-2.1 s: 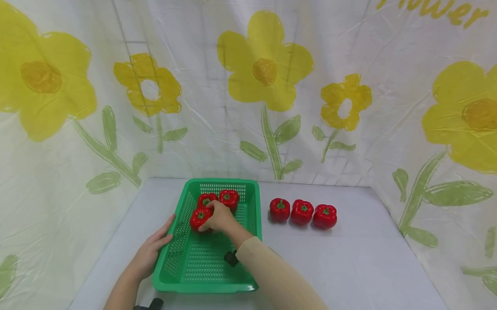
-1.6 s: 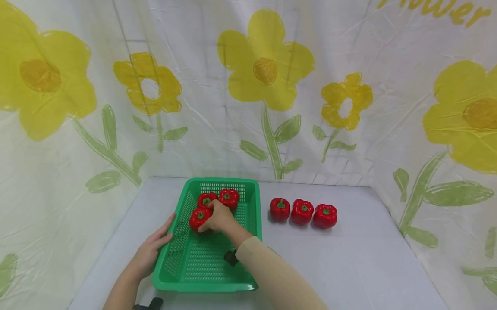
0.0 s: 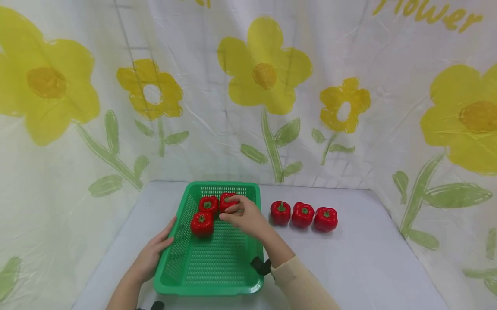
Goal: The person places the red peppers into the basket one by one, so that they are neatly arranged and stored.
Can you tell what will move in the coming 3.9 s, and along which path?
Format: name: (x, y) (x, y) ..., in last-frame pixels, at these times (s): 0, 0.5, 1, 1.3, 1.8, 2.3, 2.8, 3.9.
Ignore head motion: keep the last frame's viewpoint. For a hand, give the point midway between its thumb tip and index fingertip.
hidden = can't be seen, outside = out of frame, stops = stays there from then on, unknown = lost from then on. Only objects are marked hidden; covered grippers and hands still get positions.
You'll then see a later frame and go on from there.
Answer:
right hand: (220, 208) (236, 207) (254, 210) (268, 206) (284, 206) (309, 204) (327, 205) (327, 214)

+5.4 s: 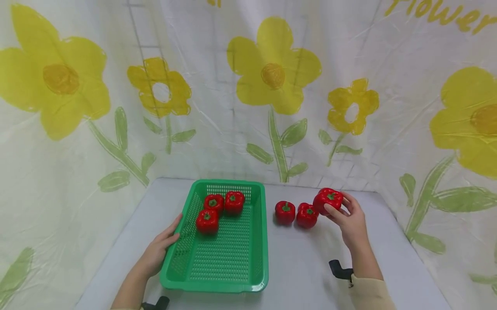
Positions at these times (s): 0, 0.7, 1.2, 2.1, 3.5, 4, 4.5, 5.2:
red bell pepper: (328, 201) (302, 197) (291, 198) (265, 196) (232, 217) (230, 218) stops
right hand: (331, 196) (303, 193) (291, 193) (265, 192) (230, 213) (229, 216) (230, 217) (237, 207)

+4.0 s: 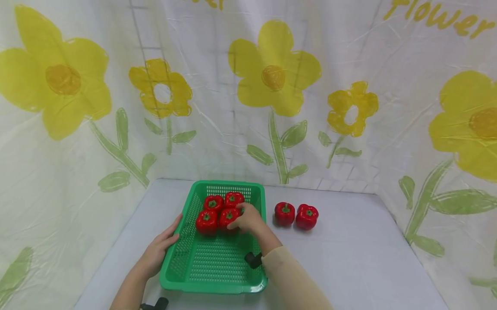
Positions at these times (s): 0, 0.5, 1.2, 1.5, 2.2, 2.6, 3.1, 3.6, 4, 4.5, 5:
right hand: (229, 217) (230, 218) (237, 208) (244, 202) (276, 203) (295, 206) (307, 208) (308, 213) (308, 214) (311, 212) (313, 206)

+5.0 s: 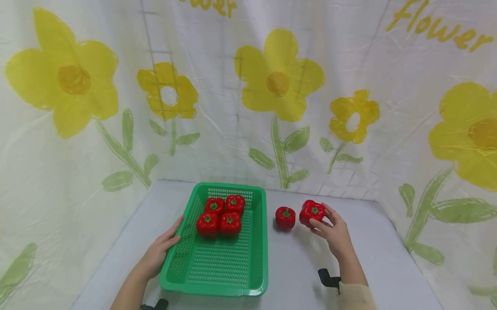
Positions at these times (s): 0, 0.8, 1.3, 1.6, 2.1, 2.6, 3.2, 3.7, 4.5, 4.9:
red bell pepper: (312, 214) (298, 210) (281, 214) (273, 217) (255, 225) (239, 232) (222, 240) (209, 245) (203, 253) (202, 253)
right hand: (313, 210) (298, 207) (282, 212) (273, 215) (255, 222) (238, 228) (220, 236) (207, 241) (200, 252) (199, 251)

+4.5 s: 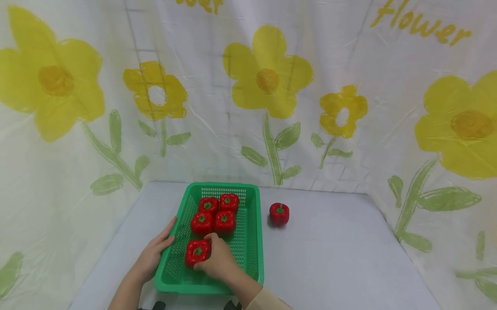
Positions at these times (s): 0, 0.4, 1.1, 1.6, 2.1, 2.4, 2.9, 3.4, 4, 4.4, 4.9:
right hand: (195, 253) (194, 252) (198, 251) (203, 253) (228, 235) (250, 221) (278, 210) stops

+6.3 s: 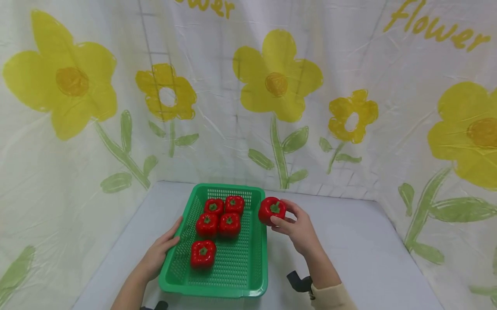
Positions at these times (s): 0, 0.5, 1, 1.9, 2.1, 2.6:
red bell pepper: (272, 211) (255, 220) (240, 233) (230, 247) stops
right hand: (272, 209) (254, 218) (239, 230) (226, 248) stops

